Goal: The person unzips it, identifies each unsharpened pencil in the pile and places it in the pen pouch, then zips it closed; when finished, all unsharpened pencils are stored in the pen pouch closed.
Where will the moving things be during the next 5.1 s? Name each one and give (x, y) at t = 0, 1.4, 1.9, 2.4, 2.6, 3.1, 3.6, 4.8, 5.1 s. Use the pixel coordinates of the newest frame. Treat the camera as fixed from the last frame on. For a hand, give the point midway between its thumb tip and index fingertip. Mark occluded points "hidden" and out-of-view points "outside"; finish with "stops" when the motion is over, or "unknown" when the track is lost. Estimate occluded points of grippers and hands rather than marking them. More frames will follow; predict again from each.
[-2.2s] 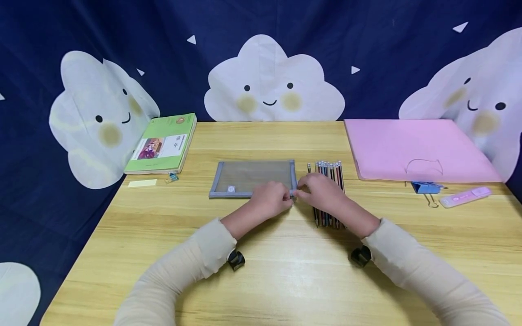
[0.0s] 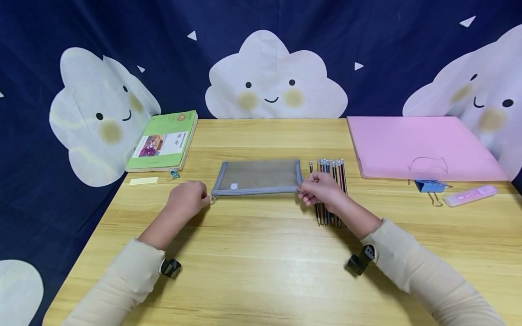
gray mesh zipper pouch: (258, 177) (261, 181) (263, 181) (263, 180) (264, 180) (266, 181) stops
black unsharpened pencil: (345, 189) (345, 189) (345, 189) (352, 196) (357, 197) (335, 162) (275, 182) hidden hidden
left hand: (204, 201) (246, 187) (253, 182) (256, 181) (257, 181) (261, 182) stops
right hand: (300, 189) (347, 171) (350, 181) (349, 188) (352, 188) (334, 162) (279, 177) (343, 181) (342, 182)

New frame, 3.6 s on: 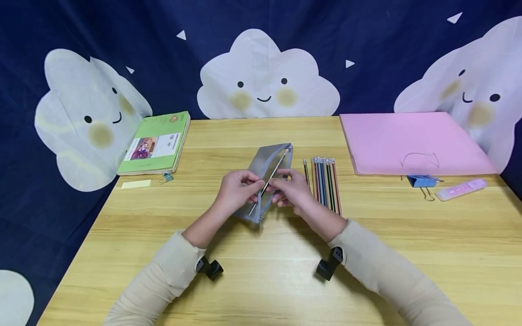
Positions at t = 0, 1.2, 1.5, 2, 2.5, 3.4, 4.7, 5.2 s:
red striped sharpened pencil: hidden (340, 191) (344, 191) (351, 191) stops
yellow unsharpened pencil: (335, 192) (335, 192) (335, 192) (339, 192) (342, 153) (276, 184) hidden hidden
black striped sharpened pencil: (331, 192) (331, 192) (331, 192) (331, 192) (331, 192) (331, 192) (333, 193) (342, 197)
right hand: (273, 177) (337, 179) (336, 180) (339, 191) (338, 155) (275, 183) (332, 177) (328, 184)

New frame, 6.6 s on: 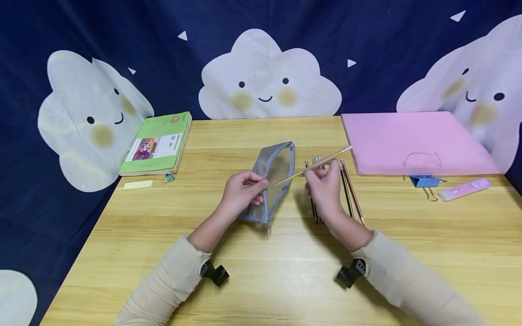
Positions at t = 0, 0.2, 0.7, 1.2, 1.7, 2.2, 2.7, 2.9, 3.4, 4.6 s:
yellow unsharpened pencil: (312, 167) (297, 175) hidden hidden hidden hidden hidden hidden hidden hidden
blue striped sharpened pencil: (326, 191) (326, 191) (326, 191) (326, 191) (326, 191) (337, 191) (344, 192) stops
teal unsharpened pencil: (323, 190) (323, 190) (323, 190) (323, 190) (323, 190) (323, 190) (328, 191) (332, 193) (333, 168) hidden
right hand: (311, 166) (293, 178) (278, 184) (324, 177) (325, 181) (326, 182) (326, 186) (329, 192) (332, 168) (281, 182)

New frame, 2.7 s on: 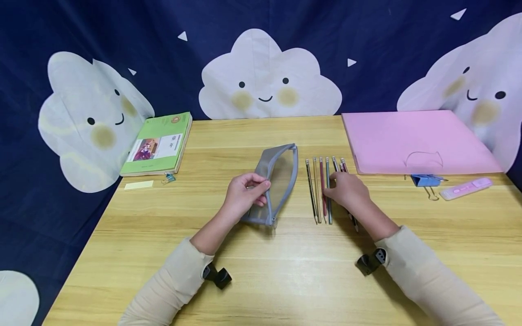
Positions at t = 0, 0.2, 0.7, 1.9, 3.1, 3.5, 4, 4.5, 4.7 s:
teal unsharpened pencil: (329, 191) (332, 192) (333, 168) hidden hidden hidden hidden hidden hidden
red striped sharpened pencil: (323, 191) (323, 191) (323, 191) (323, 191) (330, 195) (337, 196) stops
yellow unsharpened pencil: (317, 191) (317, 191) (317, 191) (317, 191) (317, 191) (319, 193) (327, 178) (306, 175) (292, 181)
right hand: (327, 186) (330, 192) (333, 168) (281, 182) (323, 182) (319, 190) (327, 177) (299, 180) (284, 191)

